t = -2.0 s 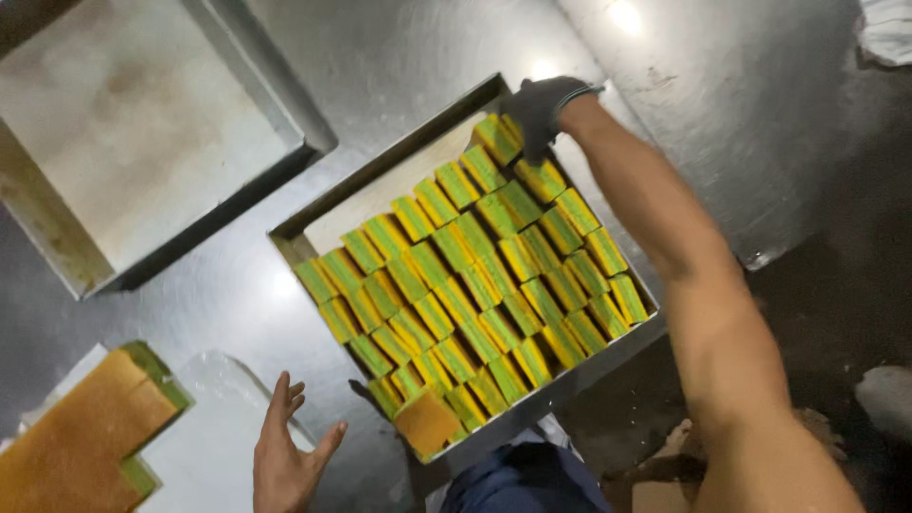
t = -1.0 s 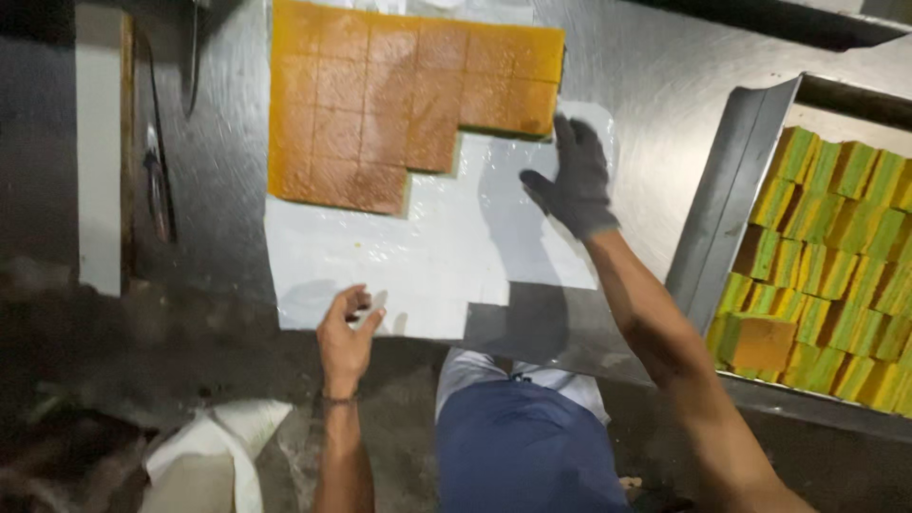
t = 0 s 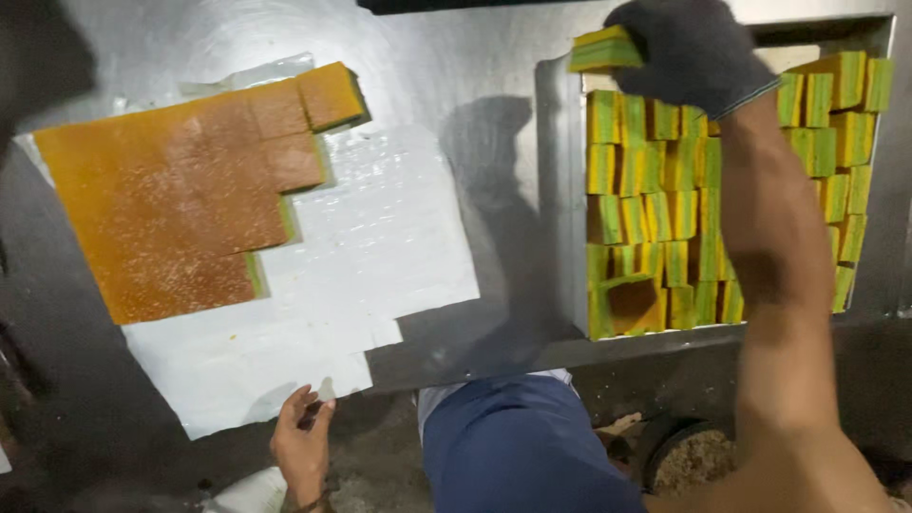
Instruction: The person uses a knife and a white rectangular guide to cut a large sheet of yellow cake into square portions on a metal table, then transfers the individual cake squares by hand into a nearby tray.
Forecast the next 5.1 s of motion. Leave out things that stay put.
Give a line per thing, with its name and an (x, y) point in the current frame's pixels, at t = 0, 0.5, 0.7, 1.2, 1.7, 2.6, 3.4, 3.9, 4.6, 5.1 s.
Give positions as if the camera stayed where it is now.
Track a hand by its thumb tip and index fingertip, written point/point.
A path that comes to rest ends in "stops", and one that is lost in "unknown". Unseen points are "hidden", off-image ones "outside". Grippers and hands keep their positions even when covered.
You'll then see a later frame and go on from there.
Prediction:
green-yellow layered cake square: (332, 95) (332, 95) (332, 95) (324, 69) (654, 4) (660, 52) stops
green-yellow layered cake square: (228, 279) (228, 279) (228, 279) (228, 279) (228, 279) (228, 279) (225, 273) (336, 278) (752, 54) (710, 41)
left hand: (329, 399)/(306, 386) (351, 409)/(324, 394) (352, 412)/(327, 395) (290, 466)/(269, 459) (315, 404)/(291, 387) (332, 405)/(307, 389) (131, 319)/(84, 314) (313, 272)/(327, 248) (479, 278)/(486, 249) (357, 313)/(359, 284)
right hand: (606, 77)/(607, 42) (581, 82)/(581, 34) (455, 124)/(437, 73) (327, 105)/(309, 20) (646, 40)/outside (547, 95)/(548, 63) (226, 282)/(262, 256) (341, 339)/(324, 283) (743, 74)/(752, 43) (702, 60)/(716, 21)

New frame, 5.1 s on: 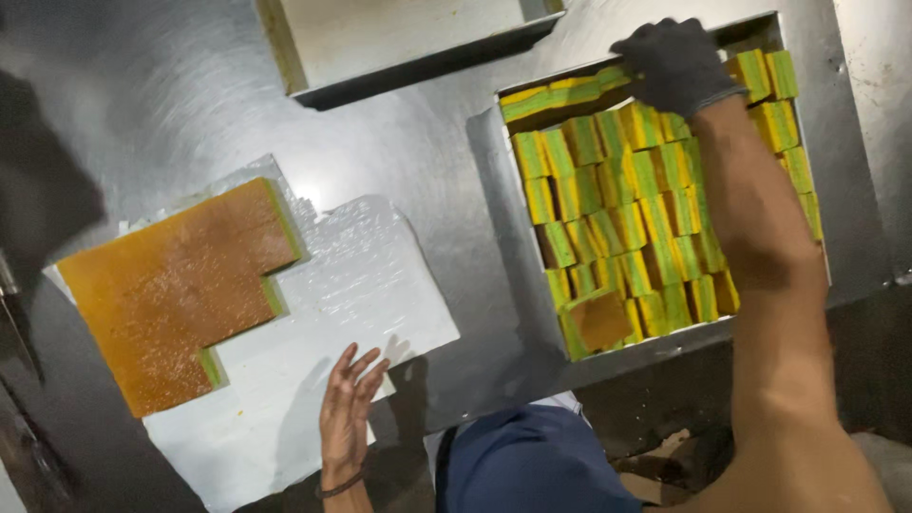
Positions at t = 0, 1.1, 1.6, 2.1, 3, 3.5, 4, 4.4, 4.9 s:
green-yellow layered cake square: (190, 376) (226, 383) (622, 187) (656, 71) (667, 68) stops
green-yellow layered cake square: (147, 393) (182, 381) (152, 398) (260, 386) (700, 102) (704, 65) stops
green-yellow layered cake square: (274, 247) (274, 247) (274, 247) (274, 247) (274, 247) (274, 247) (274, 247) (274, 247) (261, 263)
left hand: (346, 378)/(350, 349) (201, 373)/(144, 379) (174, 387)/(98, 403) (276, 393)/(192, 389) (634, 270)/(600, 179) (449, 328)/(364, 283) (322, 397)/(263, 382) (274, 446)/(229, 424) (256, 459)/(216, 439)
right hand: (615, 93)/(617, 59) (226, 382)/(244, 350) (631, 182)/(638, 161) (665, 43)/(681, 61) (717, 122)/(716, 84) (718, 70)/(702, 44) (740, 75)/(743, 59) (305, 278)/(331, 236) (272, 269)/(301, 217)

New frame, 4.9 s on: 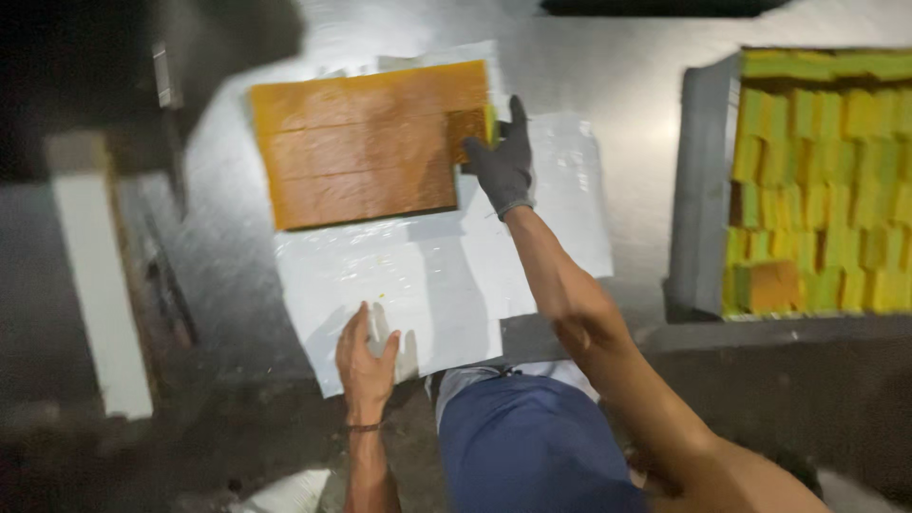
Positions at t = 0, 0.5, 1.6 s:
green-yellow layered cake square: (469, 135) (812, 80) (810, 83)
left hand: (395, 335)/(360, 305) (409, 341)/(367, 315) (313, 382)/(264, 369)
right hand: (473, 146)/(514, 103) (809, 79)/(864, 53) (463, 99)/(444, 46)

